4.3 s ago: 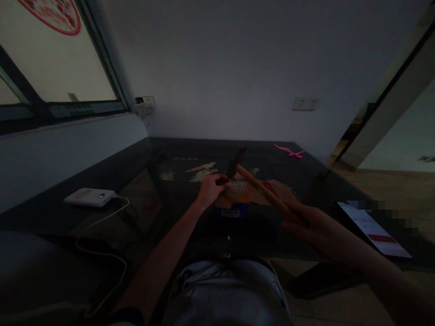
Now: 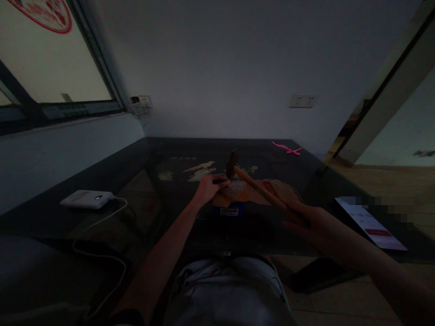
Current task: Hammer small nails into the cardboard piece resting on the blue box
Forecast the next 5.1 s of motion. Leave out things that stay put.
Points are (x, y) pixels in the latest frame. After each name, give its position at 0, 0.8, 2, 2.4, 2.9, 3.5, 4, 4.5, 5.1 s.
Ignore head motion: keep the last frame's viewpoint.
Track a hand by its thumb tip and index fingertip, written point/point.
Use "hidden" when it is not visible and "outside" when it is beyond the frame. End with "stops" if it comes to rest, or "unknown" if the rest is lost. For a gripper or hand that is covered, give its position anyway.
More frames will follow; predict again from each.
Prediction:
wooden-handled hammer: (258, 187) (258, 186) (285, 202) (279, 207) (280, 207) (279, 207) (281, 208) (283, 209) (275, 195)
small nail: hidden hidden hidden hidden (187, 217) (199, 195) (214, 179) (230, 179) (230, 182)
left hand: (228, 183)/(230, 183) (228, 183)/(230, 183) (194, 199)/(196, 198) (188, 222)/(189, 219) (184, 218)/(185, 219) (196, 193)/(192, 186) (224, 176)/(222, 172) (234, 177)/(234, 176) (233, 182)/(234, 179)
right hand: (281, 221)/(268, 203) (282, 222)/(269, 205) (294, 244)/(288, 225) (288, 249)/(282, 229) (287, 250)/(281, 229) (286, 248)/(281, 231) (286, 246)/(282, 230) (287, 245)/(284, 229) (282, 235)/(277, 216)

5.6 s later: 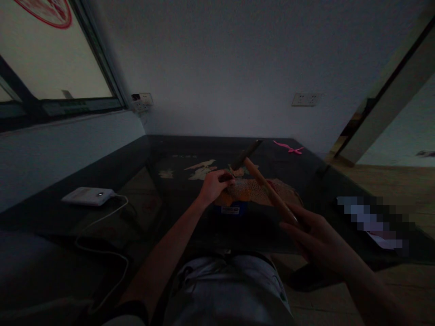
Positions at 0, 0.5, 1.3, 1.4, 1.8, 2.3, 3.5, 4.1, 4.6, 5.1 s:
right hand: (279, 222)/(273, 206) (282, 223)/(274, 207) (284, 224)/(274, 209) (286, 222)/(277, 213) (289, 222)/(277, 207) (292, 219)/(275, 198) stops

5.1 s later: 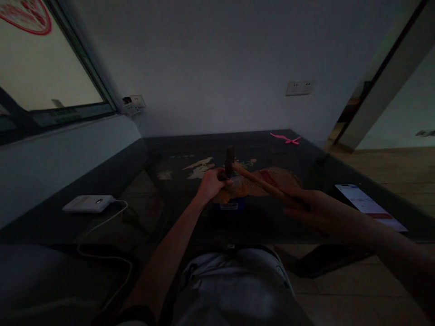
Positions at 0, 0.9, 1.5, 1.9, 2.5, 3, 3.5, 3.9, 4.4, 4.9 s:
wooden-handled hammer: (259, 175) (259, 176) (257, 177) (257, 180) (261, 176) (262, 174) (258, 183) (261, 181) (282, 189) (275, 197)
left hand: (231, 181)/(230, 175) (231, 182)/(230, 175) (231, 181)/(230, 176) (231, 182)/(230, 176) (231, 181)/(230, 176) (231, 181)/(230, 176) (231, 181)/(230, 176) (231, 182)/(229, 170) (196, 178)/(196, 172) (188, 215)/(190, 214)

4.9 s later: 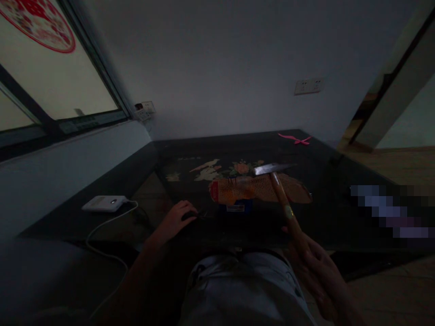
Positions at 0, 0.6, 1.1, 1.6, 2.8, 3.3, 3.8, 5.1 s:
wooden-handled hammer: (283, 200) (289, 201) (285, 203) (285, 203) (283, 199) (275, 179) (273, 172) (267, 179)
small nail: hidden (195, 211) (212, 209) (203, 200) (237, 179) (236, 178) (236, 179) hidden
left hand: (196, 217)/(197, 216) (192, 212)/(193, 212) (207, 207)/(207, 207) (201, 195)/(200, 192) (241, 177)/(239, 174) (239, 178)/(238, 173) (240, 179)/(238, 176) (239, 181)/(238, 178)
right hand: (301, 248)/(285, 231) (303, 246)/(288, 229) (301, 247)/(286, 231) (300, 245)/(286, 230) (295, 241)/(281, 226) (293, 219)/(285, 202) (299, 211)/(285, 186) (296, 213)/(285, 205)

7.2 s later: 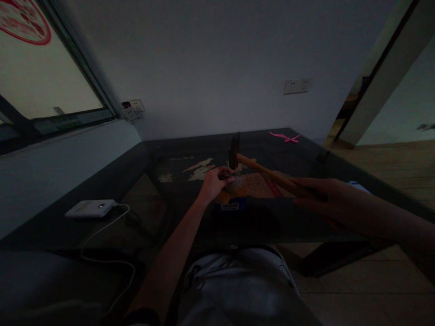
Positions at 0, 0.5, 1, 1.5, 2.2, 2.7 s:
right hand: (289, 198)/(276, 184) (287, 201)/(274, 187) (286, 203)/(274, 190) (289, 200)/(277, 189) (289, 204)/(277, 193) (292, 209)/(281, 196)

